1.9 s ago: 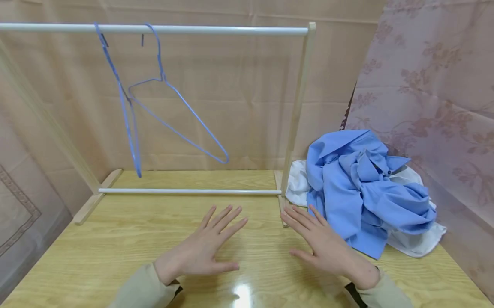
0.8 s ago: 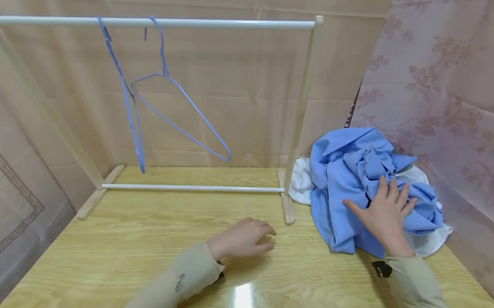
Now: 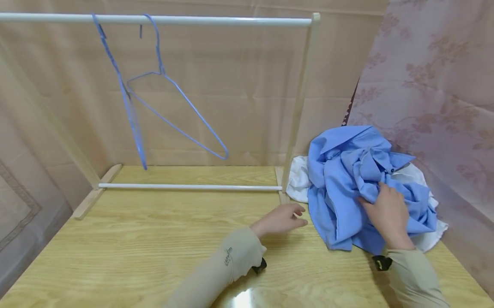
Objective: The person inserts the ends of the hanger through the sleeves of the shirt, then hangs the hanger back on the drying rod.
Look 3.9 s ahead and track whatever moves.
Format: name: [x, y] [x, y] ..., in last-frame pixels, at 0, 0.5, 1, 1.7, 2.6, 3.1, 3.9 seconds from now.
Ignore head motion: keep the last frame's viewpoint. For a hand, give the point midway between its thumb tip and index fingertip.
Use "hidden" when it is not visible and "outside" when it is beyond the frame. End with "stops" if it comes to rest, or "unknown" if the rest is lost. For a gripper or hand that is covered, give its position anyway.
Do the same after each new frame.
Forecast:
blue collared shirt: [364, 183] [364, 184] [361, 182] [356, 187] [353, 197] [351, 199] [341, 195]
left hand: [307, 217] [332, 225] [334, 227] [328, 193] [323, 192] [321, 202] [303, 192]
right hand: [370, 193] [370, 190] [373, 186] [336, 206] [304, 242] [324, 237] [334, 202]

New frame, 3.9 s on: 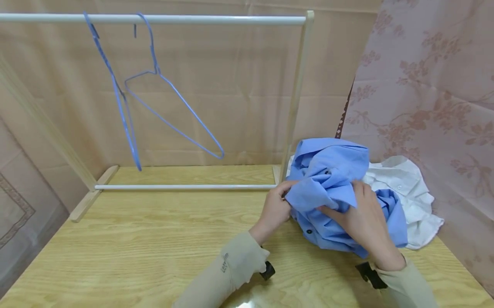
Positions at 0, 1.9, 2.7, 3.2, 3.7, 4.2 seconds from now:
blue collared shirt: [338, 192] [315, 213] [307, 218] [302, 223] [294, 225] [288, 231]
left hand: [300, 190] [274, 201] [254, 211] [240, 206] [231, 202] [226, 200]
right hand: [332, 199] [319, 216] [282, 226] [270, 234] [275, 239] [293, 231]

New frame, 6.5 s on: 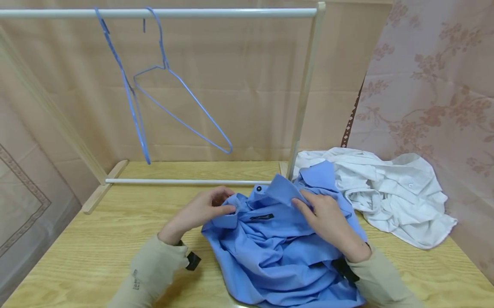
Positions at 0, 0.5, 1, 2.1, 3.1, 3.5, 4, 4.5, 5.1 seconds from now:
blue collared shirt: [283, 241] [281, 241] [285, 244] [291, 231] [297, 226] [296, 224] [296, 228] [299, 238] [301, 242]
left hand: [238, 203] [228, 192] [256, 203] [256, 184] [248, 179] [244, 177] [232, 177] [230, 182] [245, 195]
right hand: [299, 205] [296, 194] [286, 212] [276, 235] [244, 255] [244, 251] [279, 231] [299, 215] [286, 230]

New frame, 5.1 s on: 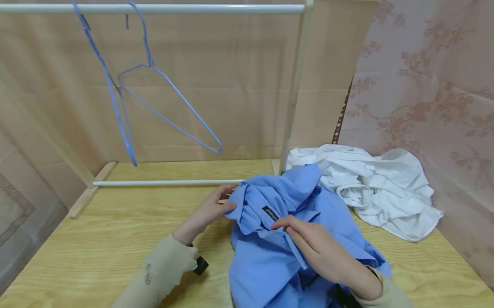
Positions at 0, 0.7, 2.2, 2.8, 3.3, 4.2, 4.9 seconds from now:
blue collared shirt: [293, 240] [295, 240] [295, 242] [289, 240] [290, 229] [284, 230] [284, 238]
left hand: [237, 194] [234, 203] [235, 204] [221, 209] [211, 210] [203, 198] [228, 198]
right hand: [278, 228] [272, 253] [311, 201] [312, 189] [314, 164] [310, 163] [304, 173]

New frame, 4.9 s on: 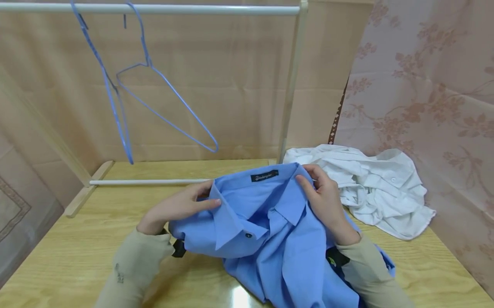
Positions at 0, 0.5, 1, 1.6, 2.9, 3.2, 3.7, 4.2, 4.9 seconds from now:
blue collared shirt: [278, 235] [278, 235] [281, 238] [280, 240] [277, 240] [277, 242] [279, 242] [281, 245] [282, 246]
left hand: [224, 196] [215, 199] [212, 198] [219, 192] [220, 190] [221, 192] [221, 193] [222, 198] [224, 200]
right hand: [299, 172] [300, 173] [297, 177] [299, 179] [294, 176] [287, 163] [270, 144] [235, 134] [196, 132]

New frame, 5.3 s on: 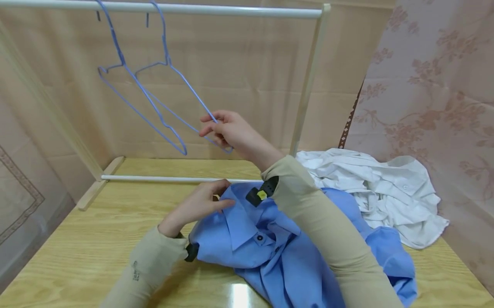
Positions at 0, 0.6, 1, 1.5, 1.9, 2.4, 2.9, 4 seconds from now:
blue wire hanger: [177, 93] [199, 75] [214, 83] [261, 95] [290, 105] [316, 118] [319, 125] [316, 153]
right hand: [205, 123] [234, 118] [259, 127] [299, 143] [326, 151] [343, 163] [355, 149] [354, 157]

